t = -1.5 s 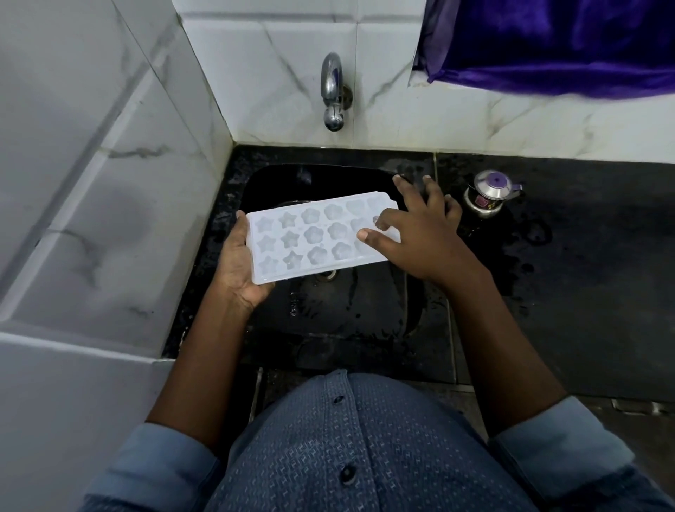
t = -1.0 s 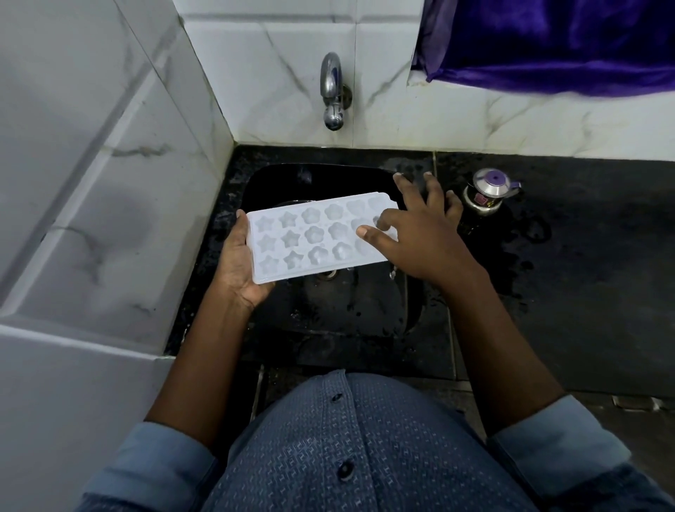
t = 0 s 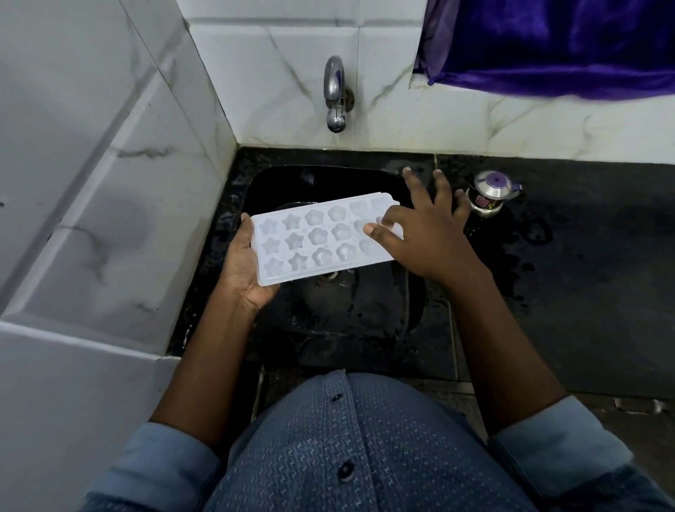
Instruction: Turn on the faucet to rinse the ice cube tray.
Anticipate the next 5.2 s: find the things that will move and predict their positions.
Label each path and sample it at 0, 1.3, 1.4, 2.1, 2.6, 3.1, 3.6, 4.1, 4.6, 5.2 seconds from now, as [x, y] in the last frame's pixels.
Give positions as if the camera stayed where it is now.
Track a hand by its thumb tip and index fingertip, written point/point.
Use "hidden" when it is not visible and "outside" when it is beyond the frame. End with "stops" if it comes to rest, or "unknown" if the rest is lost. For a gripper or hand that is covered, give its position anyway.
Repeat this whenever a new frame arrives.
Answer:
white ice cube tray: [327, 239] [323, 238] [324, 236] [325, 235] [325, 236] [325, 235] [327, 235] [328, 230] [333, 227] [334, 218]
left hand: [246, 215]/[295, 216] [238, 219]/[283, 219] [238, 219]/[284, 219] [239, 216]/[285, 217] [239, 219]/[284, 219] [238, 216]/[286, 216] [238, 215]/[287, 217] [239, 207]/[289, 210] [248, 200]/[295, 205] [249, 196]/[295, 200]
right hand: [368, 223]/[384, 233] [371, 257]/[381, 251] [373, 254]/[383, 247] [372, 251]/[384, 247] [373, 253]/[384, 247] [367, 253]/[385, 247] [348, 262]/[361, 255] [345, 257]/[362, 252] [345, 250]/[367, 253] [348, 238]/[364, 239]

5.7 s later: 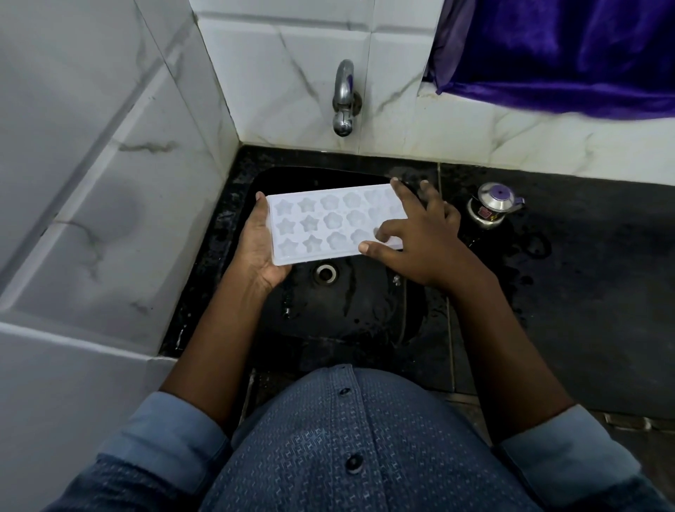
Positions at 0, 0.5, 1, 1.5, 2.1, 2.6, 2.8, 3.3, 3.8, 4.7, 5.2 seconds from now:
white ice cube tray: [344, 223] [343, 224] [339, 222] [337, 225] [327, 228] [328, 233] [327, 234] [326, 234] [328, 235] [333, 234] [337, 236]
left hand: [260, 193]/[303, 201] [259, 193]/[304, 200] [253, 192]/[299, 200] [253, 194]/[301, 203] [240, 198]/[290, 207] [239, 206]/[289, 213] [239, 205]/[289, 212] [238, 205]/[287, 212] [238, 207]/[288, 214] [246, 206]/[294, 212] [253, 205]/[301, 214]
right hand: [362, 245]/[375, 247] [363, 249]/[373, 247] [350, 252]/[360, 238] [335, 259]/[349, 249] [326, 259]/[336, 251] [324, 262]/[339, 258] [324, 262]/[338, 259] [325, 265]/[337, 258] [328, 265]/[338, 259] [329, 263]/[346, 249] [314, 277]/[321, 262]

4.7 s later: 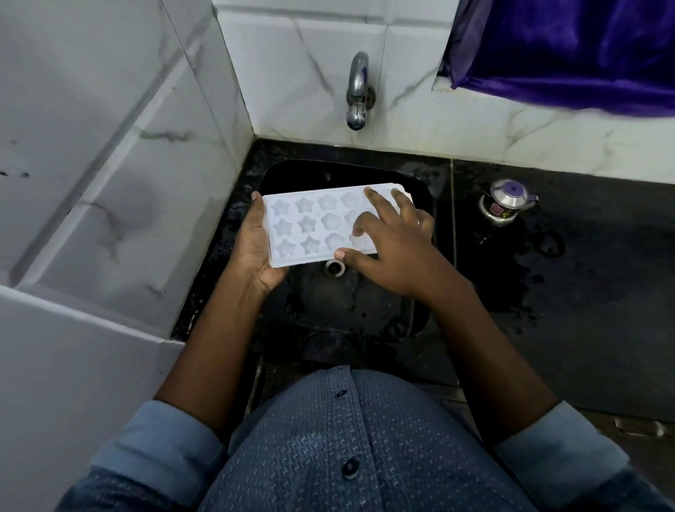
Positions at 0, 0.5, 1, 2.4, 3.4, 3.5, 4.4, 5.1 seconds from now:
left hand: [259, 194]/[305, 202] [266, 193]/[312, 204] [265, 192]/[312, 204] [262, 186]/[306, 197] [263, 187]/[307, 199] [264, 186]/[308, 198] [271, 185]/[318, 200] [272, 194]/[318, 207]
right hand: [338, 250]/[355, 238] [323, 264]/[330, 251] [323, 262]/[329, 251] [322, 261]/[328, 243] [323, 259]/[330, 245] [325, 261]/[330, 246] [306, 273]/[310, 246] [302, 273]/[310, 257]

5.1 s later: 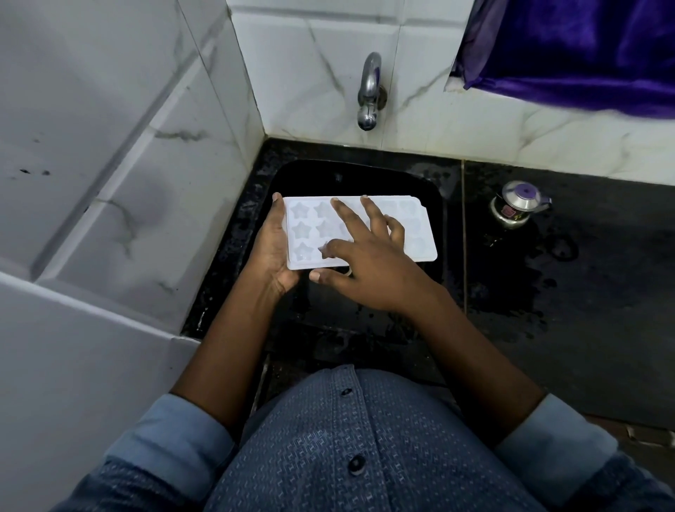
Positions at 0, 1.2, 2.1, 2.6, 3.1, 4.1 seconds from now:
left hand: [283, 194]/[329, 208] [281, 195]/[327, 207] [279, 193]/[323, 209] [273, 193]/[320, 209] [273, 200]/[312, 207] [273, 197]/[317, 214]
right hand: [312, 273]/[320, 256] [311, 275]/[323, 257] [304, 281]/[295, 258] [296, 282]/[290, 255] [297, 279]/[288, 258] [299, 285]/[291, 262]

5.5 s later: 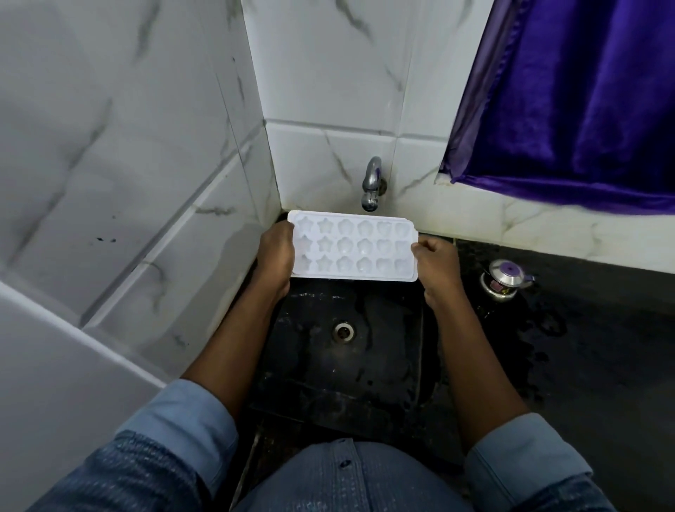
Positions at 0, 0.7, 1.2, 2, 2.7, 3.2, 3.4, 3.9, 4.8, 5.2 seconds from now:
white ice cube tray: [353, 247] [360, 227] [356, 224] [354, 220] [357, 217] [359, 215] [359, 214] [356, 208] [350, 247] [351, 246]
left hand: [291, 234]/[306, 239] [297, 217]/[311, 212] [292, 210]/[306, 202] [288, 208]/[299, 200] [288, 205]/[298, 197] [291, 208]/[301, 203] [288, 206]/[298, 202] [280, 199]/[293, 202] [292, 240]/[280, 235] [291, 247]/[283, 238]
right hand: [413, 249]/[406, 246] [423, 229]/[417, 216] [419, 226]/[415, 213] [420, 222]/[416, 209] [423, 221]/[422, 204] [427, 218]/[426, 203] [425, 216]/[425, 202] [423, 216]/[424, 203] [418, 250]/[420, 230] [416, 248]/[423, 231]

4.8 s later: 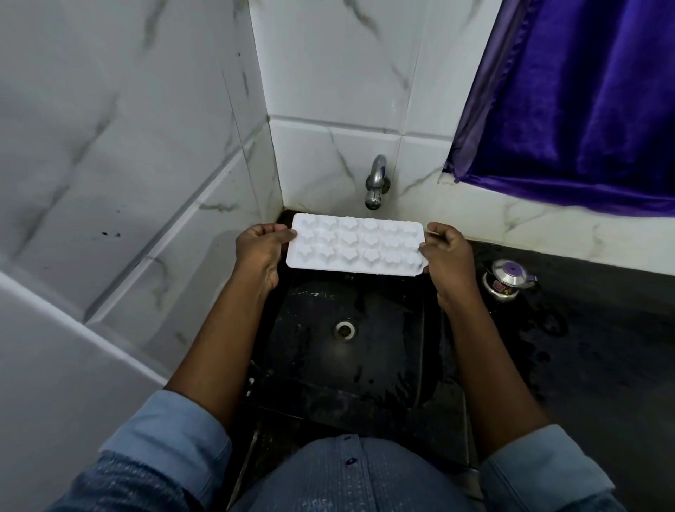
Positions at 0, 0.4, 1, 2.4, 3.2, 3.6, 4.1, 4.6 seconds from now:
white ice cube tray: [355, 245] [356, 244] [355, 246] [359, 245] [344, 236] [347, 238] [351, 238] [358, 240]
left hand: [297, 237]/[285, 232] [296, 244]/[288, 235] [299, 235]/[297, 235] [299, 223]/[326, 231] [294, 214]/[315, 222] [297, 217]/[321, 220] [301, 215]/[321, 223] [308, 219]/[330, 226]
right hand: [424, 248]/[426, 229] [421, 247]/[429, 230] [422, 242]/[433, 229] [417, 255]/[423, 224] [374, 201]/[372, 200] [378, 201]/[376, 199] [376, 193]/[378, 200] [391, 196]/[395, 210]

